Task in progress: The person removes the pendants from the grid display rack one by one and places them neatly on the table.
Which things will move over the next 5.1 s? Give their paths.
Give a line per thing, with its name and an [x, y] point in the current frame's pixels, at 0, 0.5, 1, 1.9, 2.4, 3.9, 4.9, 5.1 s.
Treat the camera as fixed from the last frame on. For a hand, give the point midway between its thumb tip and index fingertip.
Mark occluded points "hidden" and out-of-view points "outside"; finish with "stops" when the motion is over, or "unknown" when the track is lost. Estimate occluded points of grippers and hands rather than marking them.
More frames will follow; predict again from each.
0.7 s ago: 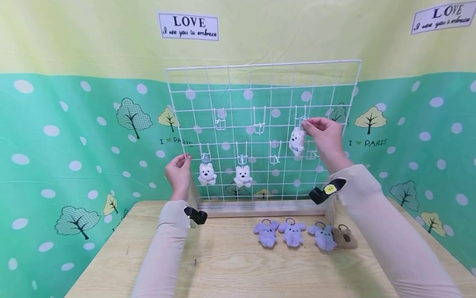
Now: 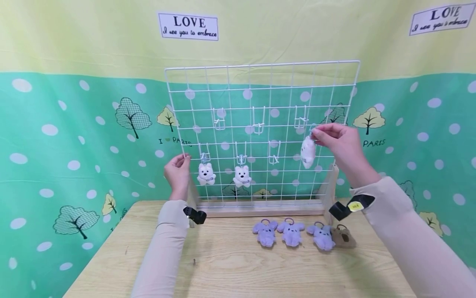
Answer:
white plush dog pendant: [308, 152] [299, 179] [280, 218] [267, 275] [266, 268] [265, 263] stops
right hand: [311, 130] [301, 159] [283, 201] [267, 260] [266, 250] [256, 197] [241, 162] [240, 162]

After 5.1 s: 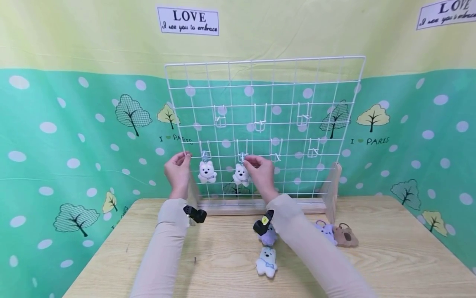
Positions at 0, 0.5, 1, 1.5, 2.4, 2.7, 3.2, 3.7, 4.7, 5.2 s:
white plush dog pendant: [241, 174] [239, 174] [239, 174] [241, 177] [248, 187] [258, 196] [278, 223] [292, 245] [294, 269] [291, 264]
right hand: [241, 161] [239, 160] [238, 160] [240, 162] [247, 170] [258, 181] [280, 209] [295, 231] [292, 255] [287, 246]

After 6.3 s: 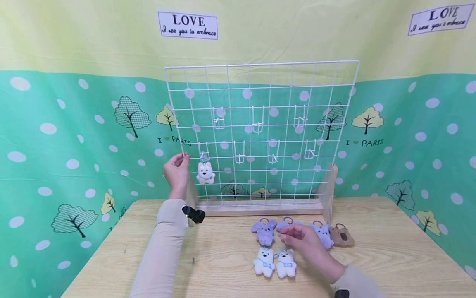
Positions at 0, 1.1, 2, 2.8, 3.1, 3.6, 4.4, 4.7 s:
white plush dog pendant: [205, 173] [205, 173] [205, 173] [202, 172] [202, 173] [202, 176] [204, 179] [218, 185]
right hand: [279, 237] [223, 184] [202, 159] [197, 157] [198, 157] [198, 161] [200, 163] [215, 169]

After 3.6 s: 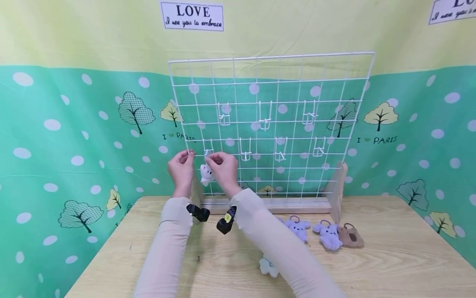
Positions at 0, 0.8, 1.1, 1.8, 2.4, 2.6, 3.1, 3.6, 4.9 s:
white plush dog pendant: [207, 174] [209, 177] [224, 184] [282, 212] [316, 237] [325, 244] [332, 269] [334, 273] [323, 272]
right hand: [202, 158] [205, 161] [221, 168] [283, 198] [319, 224] [327, 232] [335, 253] [332, 259] [315, 254]

